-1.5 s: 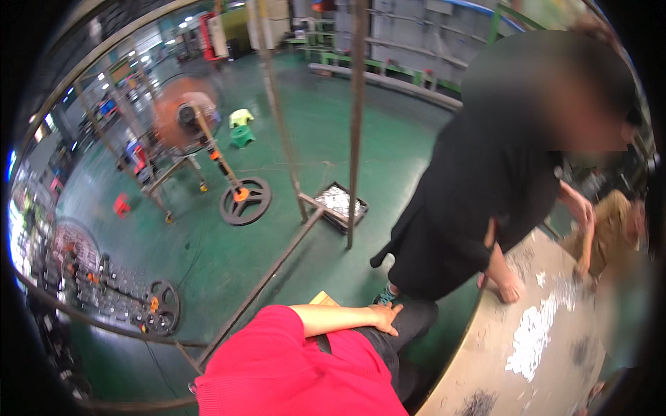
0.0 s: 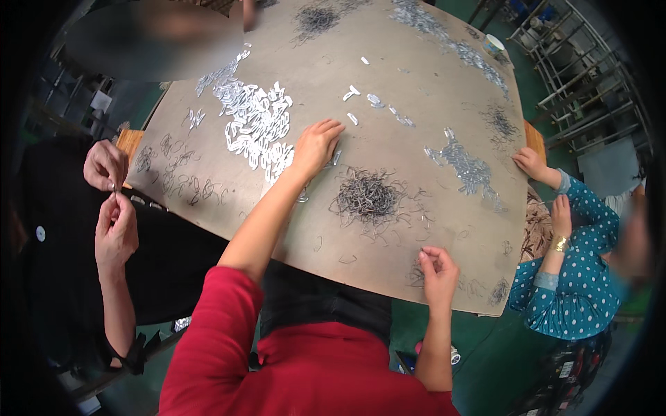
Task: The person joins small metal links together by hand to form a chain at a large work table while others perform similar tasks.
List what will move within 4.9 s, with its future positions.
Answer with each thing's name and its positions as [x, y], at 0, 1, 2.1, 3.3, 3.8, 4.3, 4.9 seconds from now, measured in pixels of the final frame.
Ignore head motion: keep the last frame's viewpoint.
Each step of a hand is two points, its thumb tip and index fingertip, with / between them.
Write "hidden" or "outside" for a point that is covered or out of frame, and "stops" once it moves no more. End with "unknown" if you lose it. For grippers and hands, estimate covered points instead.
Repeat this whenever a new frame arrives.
metal link chain: hidden [330, 248] [379, 248] [352, 244] [315, 222] [322, 232] [343, 244]
dark bent wire hook: hidden hidden hidden hidden [419, 191] [421, 196] [347, 239]
left hand: [337, 138]/[342, 125] [319, 246]/[315, 240] [329, 203]/[330, 192] [349, 236]/[353, 226] [310, 219]/[312, 208] [317, 232]/[320, 222] [334, 246]/[337, 235]
right hand: [423, 254]/[424, 250] [338, 242]/[343, 230] [381, 251]/[395, 249] [351, 249]/[362, 247] [425, 193]/[424, 189] [423, 197]/[428, 193] [352, 244]/[368, 236]

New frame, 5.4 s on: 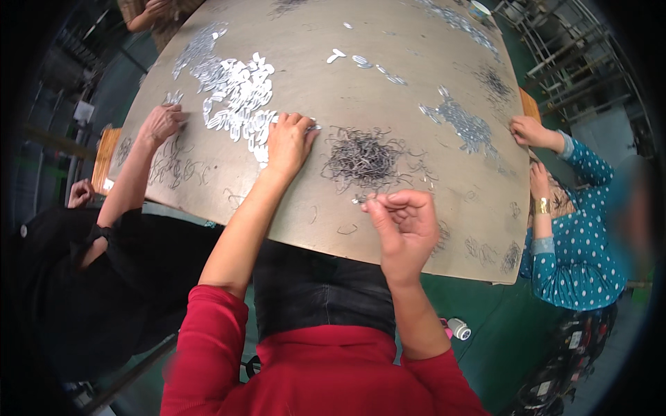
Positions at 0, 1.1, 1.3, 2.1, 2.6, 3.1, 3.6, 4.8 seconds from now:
metal link chain: [361, 200] [352, 193] [354, 182] [321, 164] [337, 190] [377, 183] [352, 182] [300, 167]
flat silver oval link: [314, 127] [351, 169] [357, 166] hidden hidden hidden hidden hidden
flat silver oval link: [306, 122] [306, 122] [306, 122] [306, 122] [306, 122] [310, 119] [348, 131] hidden
left hand: [315, 132]/[311, 127] [343, 174]/[345, 167] [347, 172]/[349, 165] [310, 161]/[310, 153] [324, 187]/[325, 175] [309, 121]/[307, 117] [343, 140]/[342, 137] [285, 155]/[286, 146]
right hand: [372, 204]/[389, 199] [361, 195]/[375, 194] [359, 188]/[373, 187] [402, 149]/[405, 151] [358, 187]/[372, 182] [394, 185]/[413, 188] [363, 182]/[377, 185] [407, 158]/[410, 158]

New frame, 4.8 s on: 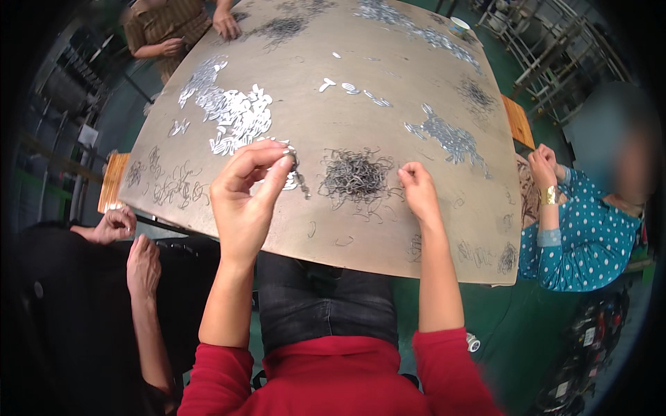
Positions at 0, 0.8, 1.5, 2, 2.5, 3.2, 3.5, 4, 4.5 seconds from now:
metal link chain: [298, 173] [323, 200] [342, 298] [333, 291] [326, 284] [321, 284] [321, 283] [314, 276] [313, 276]
left hand: [285, 162]/[285, 155] [277, 167]/[275, 152] [284, 192]/[282, 187] [314, 256]/[313, 254] [322, 289]/[323, 281] [317, 289]/[319, 281] [317, 287]/[319, 279] [309, 281]/[310, 272] [302, 282]/[302, 274]
right hand: [397, 173]/[400, 172] [349, 190]/[371, 184] [356, 308]/[369, 306] [341, 298]/[347, 300] [332, 294]/[341, 289] [397, 191]/[399, 187] [400, 186]/[402, 181] [340, 276]/[349, 263] [320, 278]/[329, 273]

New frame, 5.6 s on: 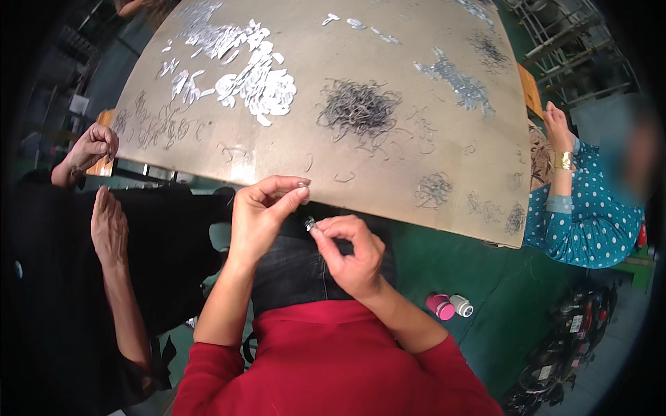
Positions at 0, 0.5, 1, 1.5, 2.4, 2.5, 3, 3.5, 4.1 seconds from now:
left hand: [303, 192]/[305, 182] [307, 225]/[309, 211] [312, 229]/[312, 218] [312, 224]/[313, 214] [306, 226]/[306, 210] [287, 182]/[281, 170] [268, 127]/[267, 120] [295, 201]/[291, 188] [305, 226]/[304, 216]
right hand: [317, 232]/[329, 232] [321, 231]/[330, 228] [397, 97]/[399, 96] [408, 105]/[407, 104] [329, 227]/[330, 220] [331, 229]/[333, 222] [327, 230]/[329, 226] [316, 229]/[318, 226] [313, 234]/[319, 225]

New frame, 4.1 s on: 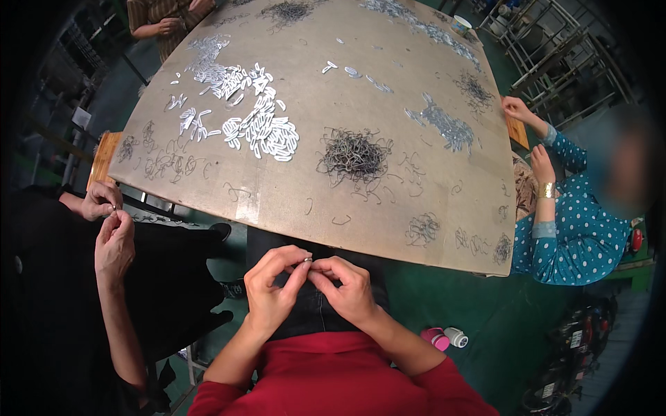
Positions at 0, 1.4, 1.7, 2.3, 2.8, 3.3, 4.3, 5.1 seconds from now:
left hand: [305, 264]/[304, 255] [300, 260]/[301, 253] [302, 261]/[301, 251] [261, 156]/[254, 150] [249, 155]/[248, 150] [291, 213]/[292, 204] [307, 265]/[309, 255] [306, 266]/[308, 258]
right hand: [312, 271]/[317, 263] [328, 259]/[326, 254] [320, 259]/[318, 256] [317, 269]/[317, 264] [312, 266]/[311, 262] [313, 267]/[315, 264] [387, 133]/[385, 129] [371, 145]/[380, 141]

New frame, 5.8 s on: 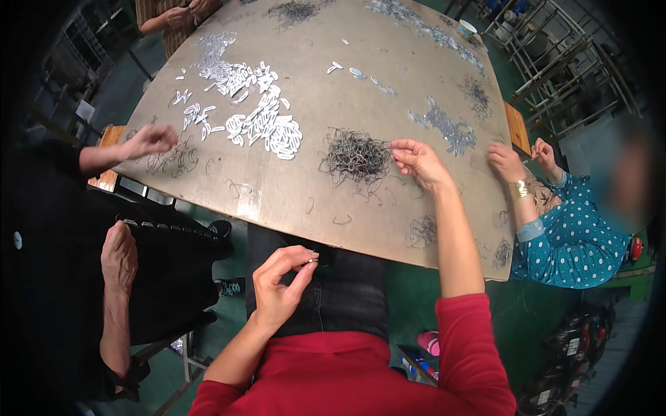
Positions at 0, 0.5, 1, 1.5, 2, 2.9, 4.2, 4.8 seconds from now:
right hand: [392, 151]/[390, 150] [399, 149]/[400, 144] [408, 149]/[410, 146] [350, 234]/[350, 232] [322, 257]/[323, 255] [316, 269]/[320, 266] [411, 177]/[415, 173] [415, 200]/[419, 197]

